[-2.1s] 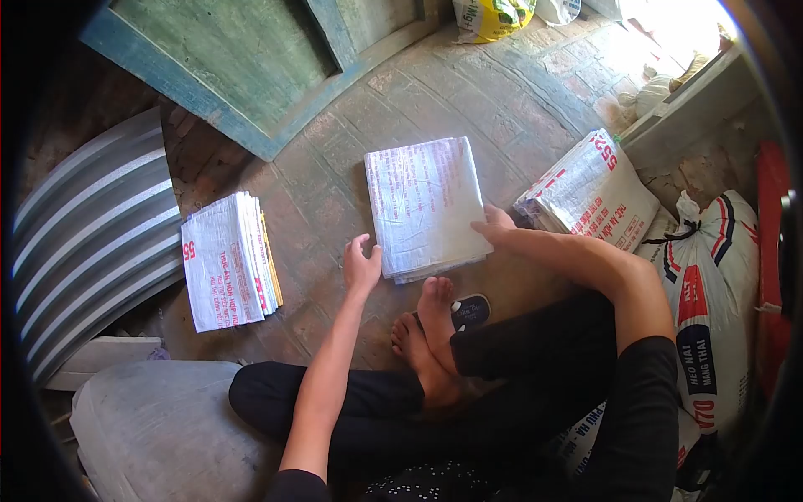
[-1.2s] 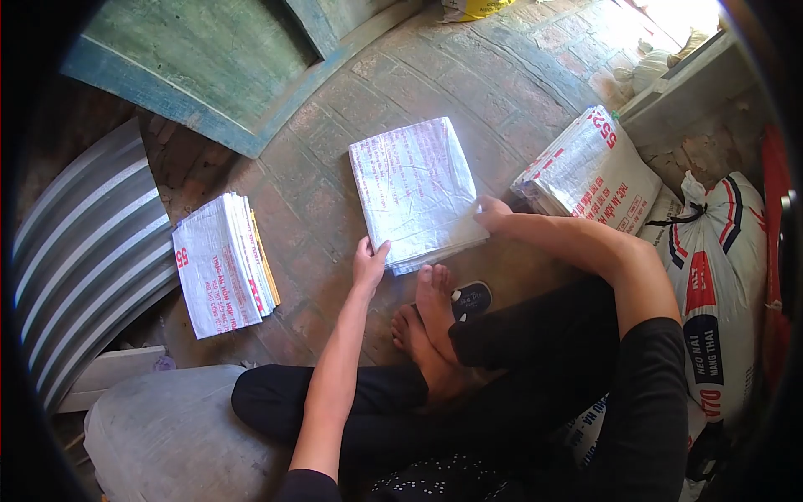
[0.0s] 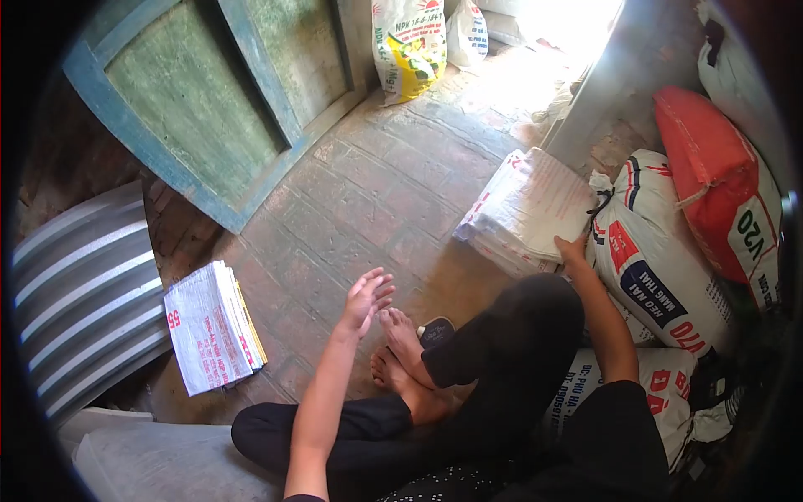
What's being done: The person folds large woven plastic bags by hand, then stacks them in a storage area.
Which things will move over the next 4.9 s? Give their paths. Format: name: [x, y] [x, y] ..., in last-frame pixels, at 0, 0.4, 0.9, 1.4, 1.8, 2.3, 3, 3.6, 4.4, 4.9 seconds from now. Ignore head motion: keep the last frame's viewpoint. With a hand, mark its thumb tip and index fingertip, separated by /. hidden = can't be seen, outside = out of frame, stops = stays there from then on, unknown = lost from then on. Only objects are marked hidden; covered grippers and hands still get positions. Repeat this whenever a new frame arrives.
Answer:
white woven bag with red print: [206, 329] [206, 329] [206, 329] [206, 331] [199, 319] [232, 290] [308, 261] [339, 260] [349, 268] [328, 277]
left hand: [378, 277]/[380, 270] [277, 317]/[277, 312] [235, 333]/[221, 331] [233, 342]/[225, 342] [217, 338]/[212, 330] [254, 278]/[235, 263] [258, 335]/[219, 317] [290, 333]/[288, 333] [215, 325]/[221, 324] [223, 323]/[223, 320]
right hand: [554, 236]/[574, 227] [548, 241]/[566, 232] [380, 192]/[365, 178] [370, 273]/[361, 267] [383, 255]/[366, 244] [371, 287]/[380, 281] [400, 227]/[405, 220] [412, 193]/[414, 192] [482, 157]/[486, 145] [442, 186]/[439, 171]

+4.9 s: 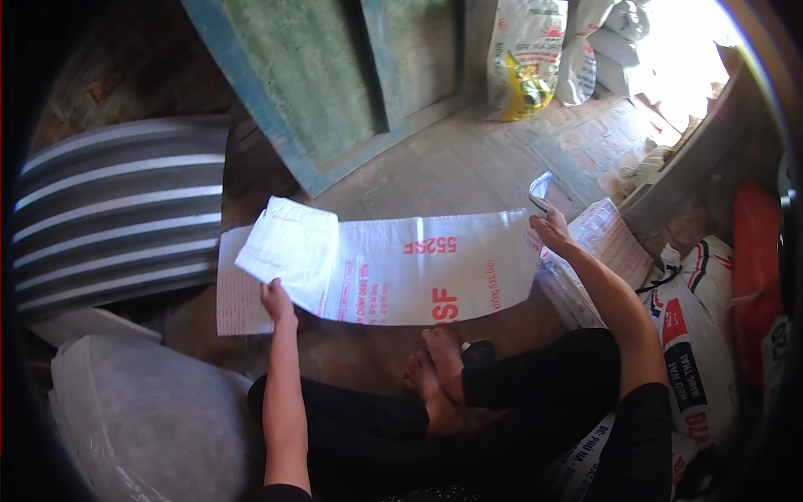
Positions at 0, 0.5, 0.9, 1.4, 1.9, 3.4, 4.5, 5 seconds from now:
white woven bag with red print: [395, 267] [423, 269] [425, 266] [415, 264] [437, 262] [487, 267] [611, 272] [599, 268]
left hand: [275, 278]/[276, 275] [372, 319]/[365, 291] [354, 325]/[334, 303] [314, 282]/[313, 280] [438, 314]/[436, 290] [452, 352]/[455, 345] [433, 338]/[436, 331] [379, 313]/[378, 306]
right hand: [533, 216]/[533, 200] [495, 288]/[490, 268] [502, 301]/[494, 283] [502, 297]/[494, 283] [484, 287]/[487, 286] [509, 260]/[505, 257] [591, 295]/[583, 291] [581, 294]/[573, 290]

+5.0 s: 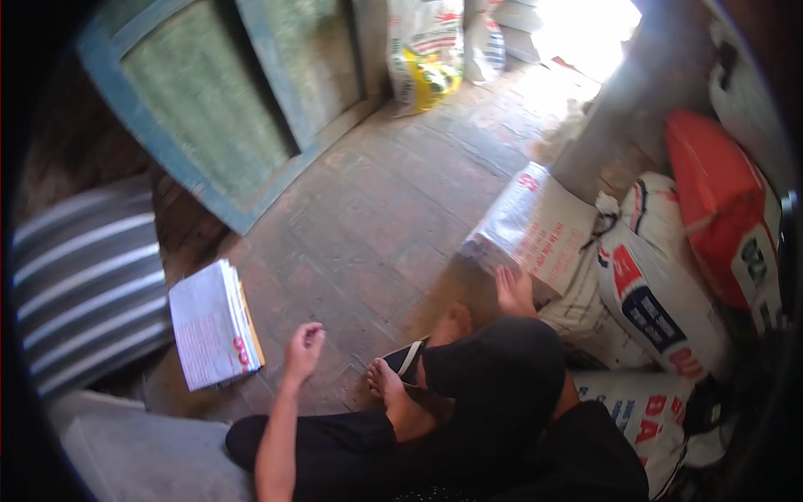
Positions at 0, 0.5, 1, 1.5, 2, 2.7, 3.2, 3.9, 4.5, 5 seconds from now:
white woven bag with red print: [211, 325] [203, 329] [247, 316] [354, 286] [346, 306] [344, 299] [326, 306] [320, 303] [346, 290] [351, 289]
left hand: [322, 333]/[321, 327] [244, 352]/[231, 348] [290, 329]/[286, 329] [291, 314]/[282, 311] [353, 361]/[334, 340] [315, 332]/[312, 333] [198, 366]/[201, 369] [240, 349]/[240, 349] [346, 348]/[328, 331] [302, 363]/[293, 365]
right hand: [522, 264]/[513, 263] [418, 310]/[410, 312] [410, 311]/[404, 310] [430, 304]/[450, 280] [418, 328]/[412, 309] [428, 286]/[428, 282] [519, 214]/[514, 216] [415, 304]/[396, 279] [406, 323]/[405, 317] [407, 325]/[406, 320]

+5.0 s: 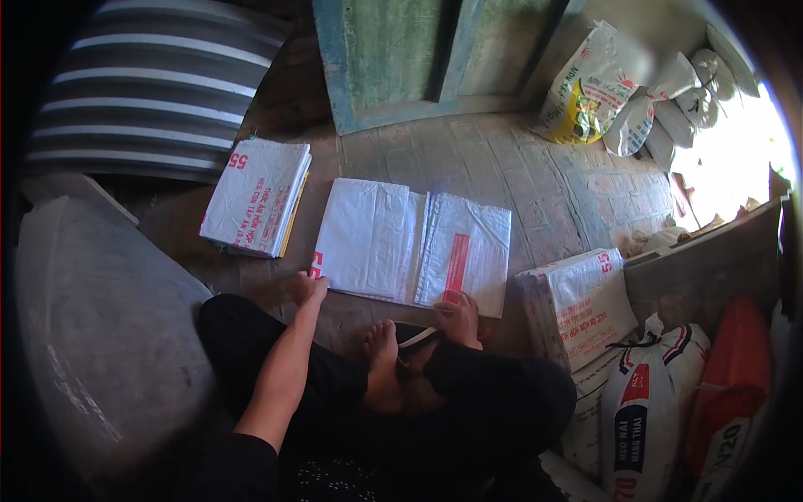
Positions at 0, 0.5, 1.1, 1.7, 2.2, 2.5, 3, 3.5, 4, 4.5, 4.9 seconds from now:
white woven bag with red print: [412, 246] [417, 234] [448, 254] [449, 254] [459, 245] [452, 255] [606, 274] [589, 305] stops
left hand: [320, 280]/[309, 276] [336, 207]/[336, 198] [406, 298]/[404, 283] [400, 288]/[392, 283] [441, 293]/[443, 288] [447, 321]/[450, 321] [450, 324]/[455, 322] [430, 309]/[435, 308] [284, 234]/[272, 223] [270, 237]/[265, 231] [269, 237]/[266, 229]
right hand: [439, 309]/[441, 305] [462, 299]/[462, 296] [479, 298]/[483, 292] [481, 300]/[485, 297] [491, 285]/[480, 283] [493, 269]/[494, 261] [594, 323]/[592, 322] [575, 328]/[565, 324] [456, 309]/[458, 302] stops

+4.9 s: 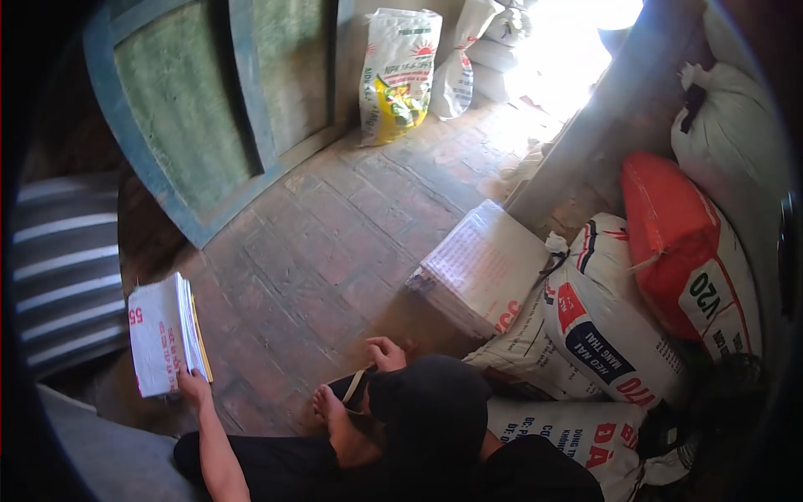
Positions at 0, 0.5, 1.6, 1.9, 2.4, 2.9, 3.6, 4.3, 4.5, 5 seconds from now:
white woven bag with red print: [159, 335] [270, 306] [298, 310] [292, 315] [262, 324] [258, 329] [299, 314] [290, 321] stops
left hand: [191, 370]/[185, 365] [291, 340]/[292, 343] [242, 368]/[240, 359] [202, 345]/[202, 354] [185, 368]/[190, 368] [179, 370]/[180, 366] [249, 357]/[246, 349] [245, 376]/[235, 381] [243, 381]/[238, 389] [228, 373]/[227, 375]
right hand: [372, 344]/[369, 341] [357, 341]/[354, 335] [361, 344]/[372, 324] [363, 339]/[368, 328] [378, 330]/[376, 321] [356, 347]/[355, 324] [400, 292]/[397, 288] [354, 342]/[343, 335] [352, 347]/[343, 345] [352, 353]/[343, 351]

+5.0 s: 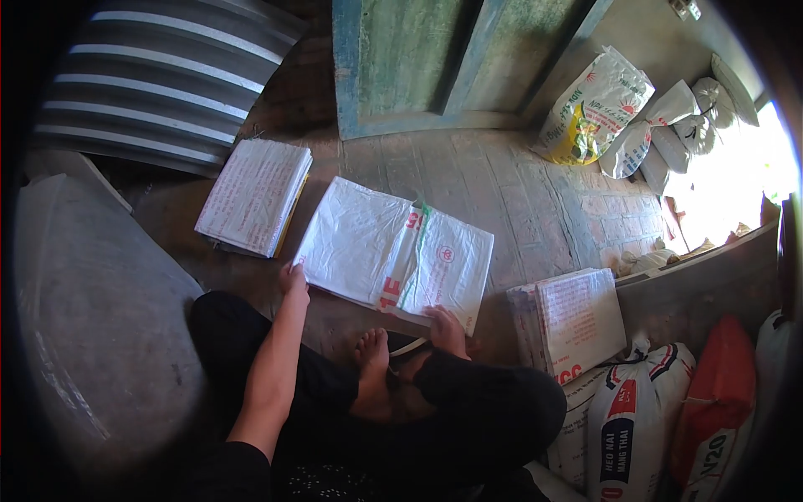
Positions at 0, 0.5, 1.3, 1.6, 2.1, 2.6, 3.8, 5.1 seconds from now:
white woven bag with red print: [395, 255] [435, 257] [440, 270] [446, 267] [460, 270] [603, 305] [581, 321] [581, 321]
white woven bag with red print: [252, 196] [252, 196] [252, 196] [252, 196] [252, 196] [252, 196] [252, 196] [275, 200]
left hand: [300, 262]/[296, 263] [418, 282]/[417, 265] [391, 294]/[382, 283] [395, 291]/[385, 275] [422, 307]/[417, 297] [435, 311]/[441, 309] [290, 249]/[276, 226] [308, 233]/[305, 233]
right hand: [434, 320]/[428, 314] [427, 325]/[441, 304] [458, 329]/[474, 316] [469, 318]/[485, 319] [489, 290]/[494, 285] [585, 350]/[582, 348] [463, 314]/[458, 308] [449, 317]/[449, 311]

